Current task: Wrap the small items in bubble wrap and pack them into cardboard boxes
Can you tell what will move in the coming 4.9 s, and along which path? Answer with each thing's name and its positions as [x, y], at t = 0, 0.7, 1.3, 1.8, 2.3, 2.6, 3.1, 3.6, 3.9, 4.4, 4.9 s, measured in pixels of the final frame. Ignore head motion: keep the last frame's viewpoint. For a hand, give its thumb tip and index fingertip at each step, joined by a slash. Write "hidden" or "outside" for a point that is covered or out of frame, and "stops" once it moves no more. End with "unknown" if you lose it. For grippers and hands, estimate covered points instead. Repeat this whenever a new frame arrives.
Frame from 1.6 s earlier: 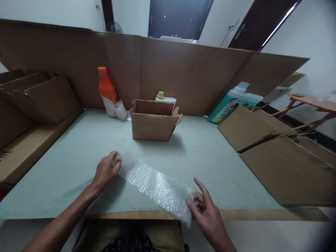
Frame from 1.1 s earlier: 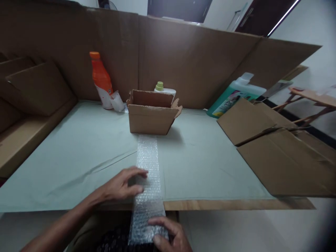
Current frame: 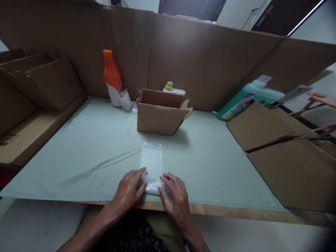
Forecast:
bubble wrap strip: [152, 174] [148, 174] [148, 175] [142, 176] [147, 181] [154, 177] [177, 164] [208, 148] [194, 144] [178, 139] [160, 146]
cardboard box with red snack packets: [161, 114] [161, 114] [161, 114] [161, 114] [161, 114] [161, 114] [164, 115] [159, 141] [160, 140] [164, 138] [140, 153]
left hand: [142, 182]/[146, 169] [140, 176]/[143, 166] [142, 171]/[142, 161] [144, 172]/[140, 162] [149, 169]/[152, 168] [147, 162]/[152, 161] [149, 114]/[153, 117] [132, 144]/[141, 144] [133, 145]/[143, 145] [135, 151]/[129, 131] [118, 165]/[114, 161]
right hand: [161, 187]/[158, 179] [154, 187]/[152, 176] [150, 186]/[148, 175] [146, 189]/[144, 176] [170, 178]/[168, 164] [160, 178]/[159, 173] unknown

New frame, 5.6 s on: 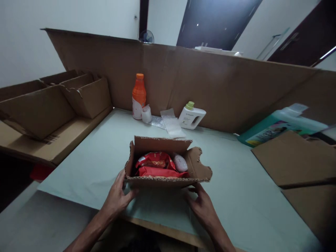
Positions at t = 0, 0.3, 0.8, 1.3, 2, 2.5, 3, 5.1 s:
bubble wrap strip: [181, 163] [178, 156] [77, 105] hidden hidden hidden hidden hidden
cardboard box with red snack packets: [164, 169] [165, 161] [48, 119] [46, 114] [89, 115] stops
cardboard box with white and purple packs: [315, 213] [315, 213] [315, 213] [315, 213] [315, 213] outside outside [185, 150]
left hand: [135, 184]/[132, 173] [135, 182]/[134, 170] [59, 145]/[46, 147] unknown
right hand: [181, 187]/[181, 180] [172, 180]/[176, 173] [90, 128]/[92, 114] [78, 128]/[83, 113] [150, 170]/[149, 161] outside outside [218, 153]/[215, 156]

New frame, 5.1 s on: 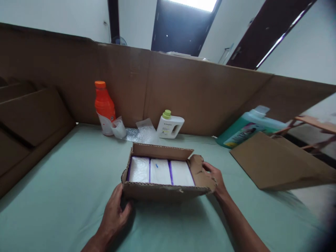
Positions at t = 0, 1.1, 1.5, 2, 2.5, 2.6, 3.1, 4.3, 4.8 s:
cardboard box with white and purple packs: [164, 176] [160, 153] [160, 153] [160, 153] [160, 153] [162, 153] [166, 168] stops
bubble wrap sheet: [148, 131] [201, 184] [208, 202] [164, 236] [164, 237] [164, 237] [161, 236] [154, 241] [158, 235]
left hand: [129, 198]/[129, 186] [136, 177]/[127, 160] outside/[138, 227] [127, 234]/[129, 214] [134, 172]/[128, 153] [139, 167]/[135, 150] [143, 240]/[149, 210] outside/[129, 247] [117, 246]/[121, 227]
right hand: [202, 169]/[199, 170] [201, 182]/[197, 172] [213, 214]/[209, 216] outside [181, 182]/[182, 168] [175, 173]/[177, 161] [173, 221]/[169, 201] outside [197, 237]/[194, 226]

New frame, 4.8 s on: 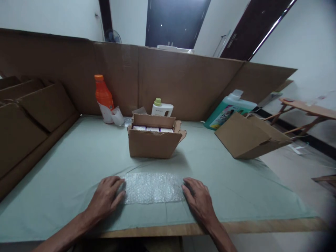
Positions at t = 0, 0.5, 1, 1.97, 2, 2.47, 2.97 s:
cardboard box with white and purple packs: [154, 139] [154, 139] [154, 139] [154, 139] [154, 139] [154, 139] [135, 144]
bubble wrap sheet: [153, 188] [151, 187] [164, 138] [159, 128] [160, 128] [156, 127] [135, 141]
left hand: [124, 191]/[126, 182] [126, 182]/[120, 168] [129, 155]/[136, 146] [146, 122]/[142, 127] [149, 124]/[143, 129] [130, 131]/[124, 114] [121, 155]/[105, 133]
right hand: [181, 186]/[179, 181] [173, 185]/[176, 174] [190, 156]/[185, 146] [174, 124]/[173, 128] [173, 126]/[172, 130] [186, 133]/[187, 127] [153, 150]/[162, 127]

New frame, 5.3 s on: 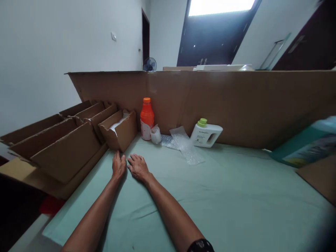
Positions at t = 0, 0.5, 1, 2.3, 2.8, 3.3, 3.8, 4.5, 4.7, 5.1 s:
cardboard box with white carton: [321, 179] [321, 179] outside [222, 198] [221, 193] [218, 193] [217, 193] [222, 193] [211, 193] [210, 192]
bubble wrap sheet: [186, 146] [186, 146] [186, 146] [186, 146] [207, 162] [239, 188] [294, 232] stops
bubble wrap sheet: [169, 141] [169, 141] [169, 141] [169, 141] [169, 141] [169, 141] [169, 141] [204, 146] [234, 167] [279, 237]
left hand: [124, 154]/[122, 150] [154, 192]/[152, 180] [178, 207]/[177, 196] [184, 209]/[182, 192] [172, 205]/[177, 195] [172, 205]/[175, 190] [171, 203]/[174, 196] [171, 201]/[173, 193] [171, 203]/[173, 197] [174, 209]/[172, 193]
right hand: [128, 167]/[127, 161] [215, 230]/[212, 220] outside [258, 241]/[244, 230] unknown

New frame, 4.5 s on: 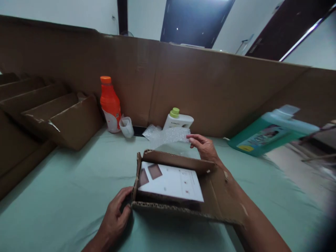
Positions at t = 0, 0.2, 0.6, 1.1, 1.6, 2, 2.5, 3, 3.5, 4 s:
cardboard box with white carton: [181, 189] [170, 190] [169, 189] [161, 155] [160, 150] stops
bubble wrap sheet: [240, 232] [240, 232] [240, 232] [240, 232] [209, 197] outside outside outside outside outside
bubble wrap sheet: [171, 137] [196, 158] [224, 221] [215, 196] [203, 194] outside outside outside [146, 250] outside
left hand: [129, 202]/[134, 191] [129, 206]/[134, 196] [130, 212]/[133, 192] [138, 172]/[138, 162] [125, 211]/[127, 193] outside/[149, 230] outside/[152, 239] [132, 248]/[138, 226] [135, 209]/[138, 191] [133, 228]/[146, 213]
right hand: [187, 138]/[184, 137] [221, 178]/[215, 173] [236, 244]/[228, 220] [178, 174]/[177, 164] [214, 200]/[217, 190] outside unknown

